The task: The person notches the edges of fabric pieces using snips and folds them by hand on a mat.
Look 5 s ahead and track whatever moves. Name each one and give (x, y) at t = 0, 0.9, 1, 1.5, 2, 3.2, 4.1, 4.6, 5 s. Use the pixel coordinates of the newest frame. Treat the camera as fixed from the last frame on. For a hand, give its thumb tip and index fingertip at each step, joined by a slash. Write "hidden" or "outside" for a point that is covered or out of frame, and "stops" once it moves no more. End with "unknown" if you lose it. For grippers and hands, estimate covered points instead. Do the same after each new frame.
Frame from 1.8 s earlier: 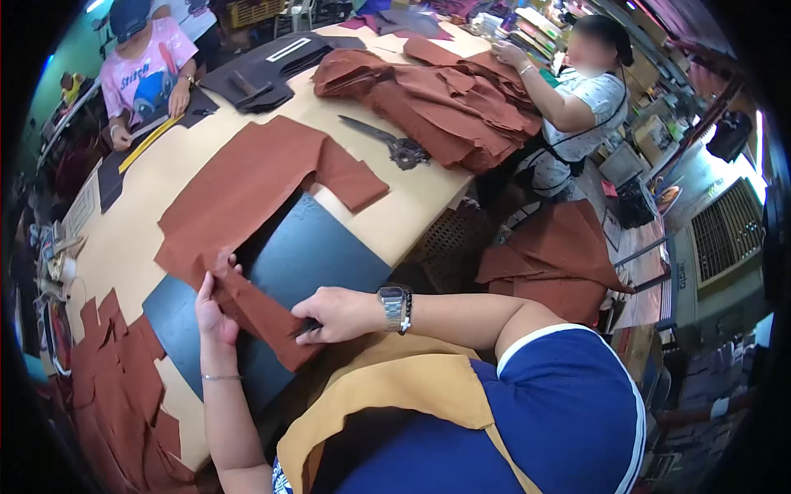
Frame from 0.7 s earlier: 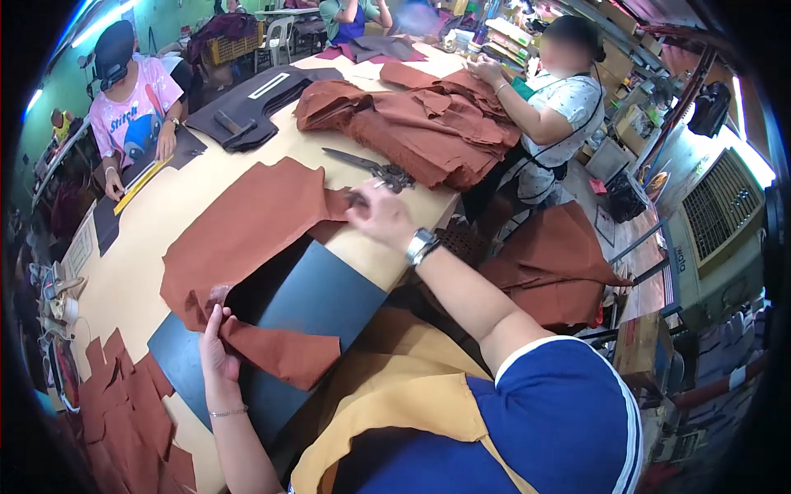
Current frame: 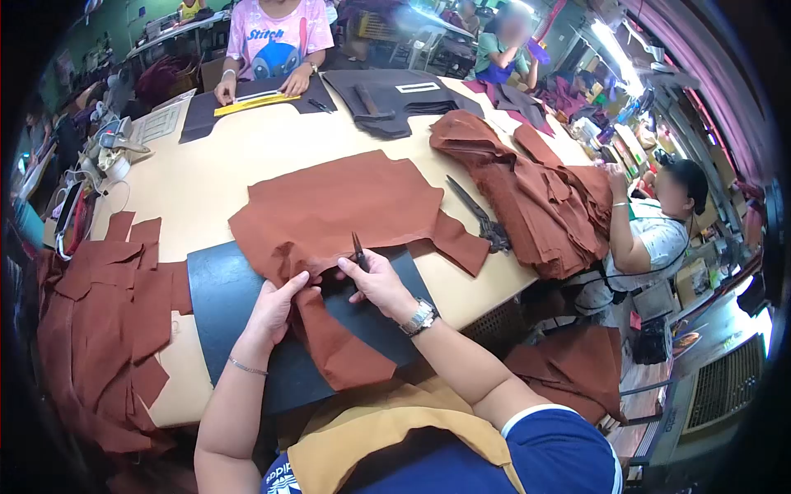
rust-brown fabric piece: (340, 210) (331, 215) (335, 213) (328, 221) (331, 225) (335, 223) (336, 220) (347, 215) (313, 236)
small black thread snips: (360, 254) (347, 262) (347, 263) (344, 275) (341, 287) (344, 283) (343, 287) (333, 280) (359, 248)
left hand: (303, 273)/(306, 263) (313, 273)/(317, 264) (318, 278)/(321, 272) (304, 269)/(308, 265) (304, 275)/(309, 280) (308, 278)/(312, 282) (307, 278)/(309, 276) (309, 279)/(313, 276) (251, 322)/(241, 296)
right hand: (341, 257)/(338, 262) (335, 264)/(331, 278) (333, 259)/(335, 273) (343, 308)/(334, 313) (337, 269)/(324, 289) (342, 267)/(331, 286) (340, 271)/(330, 291) (342, 272)/(332, 292) (350, 265)/(363, 252)

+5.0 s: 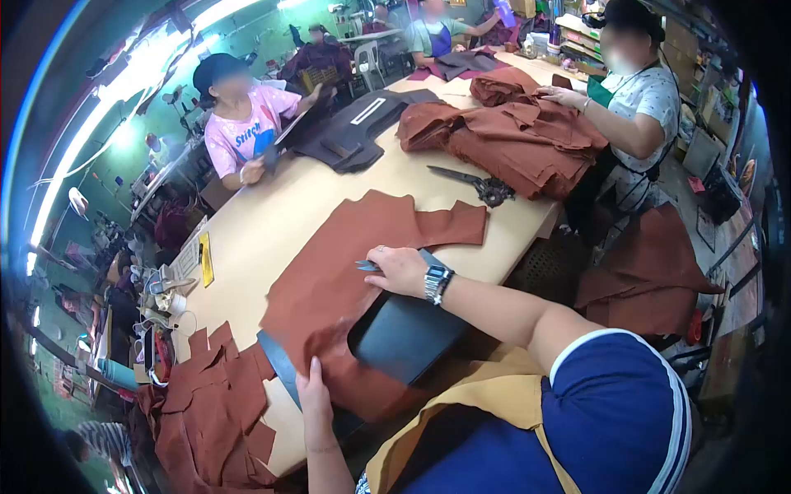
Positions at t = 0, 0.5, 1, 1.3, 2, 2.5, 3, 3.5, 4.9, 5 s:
rust-brown fabric piece: (331, 274) (300, 310) (293, 312) (291, 309) (292, 310) (291, 309) (290, 312) (290, 312) (343, 350) (353, 364)
small black thread snips: (370, 266) (388, 253) (398, 284) (378, 274) (377, 275) (379, 277) (378, 277) (377, 279) (471, 209) (471, 209)
left hand: (315, 358)/(303, 344) (316, 350)/(308, 336) (346, 302)/(342, 302) (345, 303)/(342, 303) (343, 302)/(340, 301) (344, 302)/(341, 302) (343, 303)/(341, 302) (342, 302)/(340, 301) (351, 355)/(309, 326) (370, 373)/(321, 344)
right hand: (369, 281)/(375, 266) (383, 259)/(386, 252) (378, 273)/(379, 291) (367, 266)/(365, 285) (370, 269)/(366, 285) (370, 270)/(368, 287) (367, 270)/(366, 288) (367, 271)/(366, 291) (427, 266)/(421, 262) (426, 258)/(421, 253)

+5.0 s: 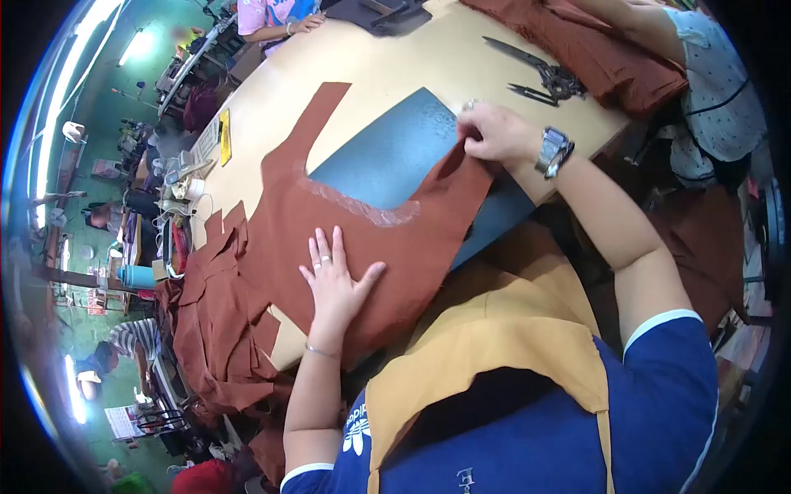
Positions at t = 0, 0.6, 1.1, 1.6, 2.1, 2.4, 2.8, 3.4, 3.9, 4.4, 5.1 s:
rust-brown fabric piece: (365, 257) (396, 240) (392, 244) (393, 247) (388, 249) (383, 249) (384, 245) (419, 224) (448, 216) (442, 221) (441, 237)
left hand: (383, 268)/(334, 229) (436, 192)/(409, 176) (390, 188)/(397, 185) (386, 193)/(395, 190) (360, 188)/(372, 186) (358, 188)/(367, 185) (359, 188)/(368, 183) (384, 264)/(364, 213) (408, 204)/(388, 175) (375, 215)/(376, 204) (367, 231)/(369, 220)
right hand: (469, 141)/(464, 134) (431, 151)/(409, 145) (435, 168)/(428, 171) (438, 187)/(428, 179) (425, 197)/(414, 184) (415, 194)/(399, 182) (417, 194)/(401, 185) (438, 87)/(426, 72) (419, 169)/(402, 154) (415, 180)/(403, 159) (395, 239)/(387, 194)

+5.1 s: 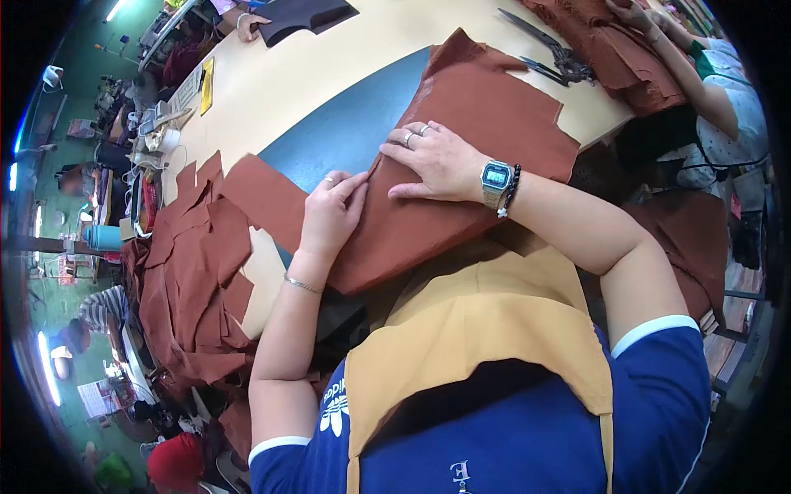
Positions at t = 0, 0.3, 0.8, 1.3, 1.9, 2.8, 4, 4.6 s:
rust-brown fabric piece: (442, 198) (443, 191) (437, 191) (439, 187) (432, 165) (422, 183) (286, 429) (244, 425)
rust-brown fabric piece: hidden hidden hidden hidden hidden (121, 346) (121, 346) (141, 303)
left hand: (361, 185)/(365, 172) (354, 198)/(356, 189) (342, 206)/(340, 200) (328, 213)/(330, 207) (310, 217)/(313, 214) (326, 266)/(310, 263) (273, 377)/(269, 386) (167, 268)/(159, 265)
right hand: (393, 195)/(387, 146) (387, 215)/(382, 160) (375, 222)/(366, 180) (373, 231)/(357, 189) (370, 251)/(341, 202) (387, 247)/(368, 191) (414, 152)/(407, 126) (412, 149)/(406, 125)

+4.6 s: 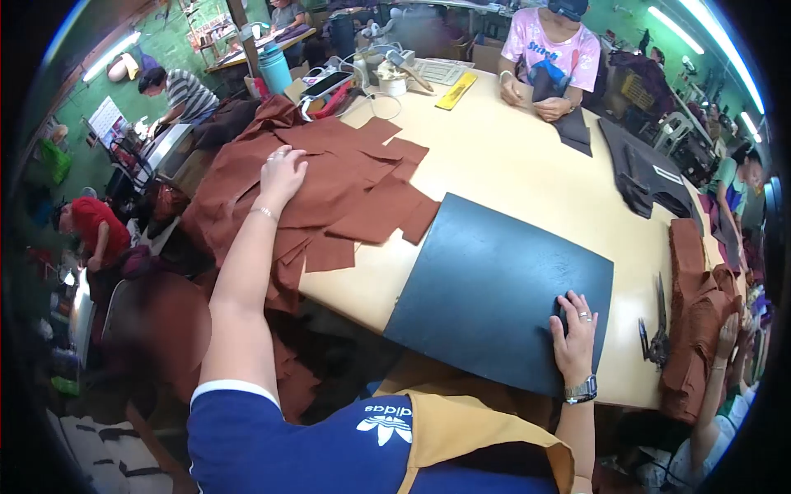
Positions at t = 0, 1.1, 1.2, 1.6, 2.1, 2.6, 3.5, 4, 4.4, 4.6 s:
small black thread snips: (643, 338) (643, 338) (643, 338) (643, 338) (647, 332) (585, 278) (600, 272) (600, 295) (587, 332) (586, 333)
rust-brown fabric piece: (278, 167) (535, 216) (549, 217) (603, 239) (579, 242) (580, 236) (580, 235) (583, 231) (590, 233) (590, 233)
left hand: (301, 162)/(297, 151) (553, 402)/(575, 380) (551, 376)/(572, 356) (491, 254)/(488, 218) (476, 251)/(458, 231) (524, 247)/(521, 245) (531, 274)/(533, 267) (512, 275)/(495, 235) (575, 491)/outside outside
right hand: (553, 319)/(562, 300) (593, 301)/(566, 300) (576, 320)/(579, 303) (595, 345)/(610, 323) (646, 337)/(651, 327) (579, 277)/(590, 274) (584, 270)/(600, 269) (595, 290)/(597, 283) (581, 329)/(580, 325) (581, 329)/(579, 326)

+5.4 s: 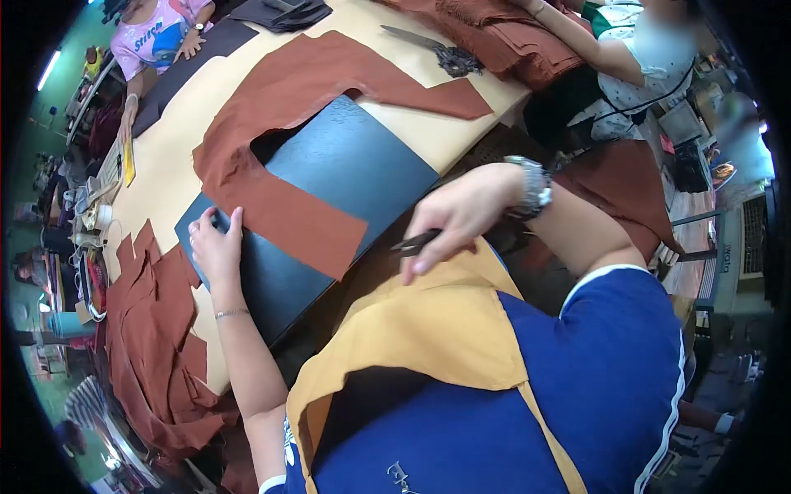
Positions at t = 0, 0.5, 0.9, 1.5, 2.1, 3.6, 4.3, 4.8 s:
small black thread snips: (415, 243) (271, 154) (262, 201) (273, 188) (272, 184) (274, 184) (276, 187) (285, 197)
rust-brown fabric piece: (278, 89) (273, 93) (277, 112) (275, 117) stops
left hand: (238, 210)/(211, 212) (199, 193)/(253, 179) (235, 192)/(267, 179) (239, 187)/(246, 181) (239, 187)/(247, 181) (242, 185)/(248, 179) (243, 185)/(247, 178) (236, 207)/(234, 196)
right hand: (419, 276)/(410, 285) (266, 181)/(279, 168) (276, 235)/(286, 217) (276, 170)/(271, 197) (280, 170)/(277, 192) (279, 167)/(275, 190) (281, 169)/(278, 194) (282, 178)/(284, 200)

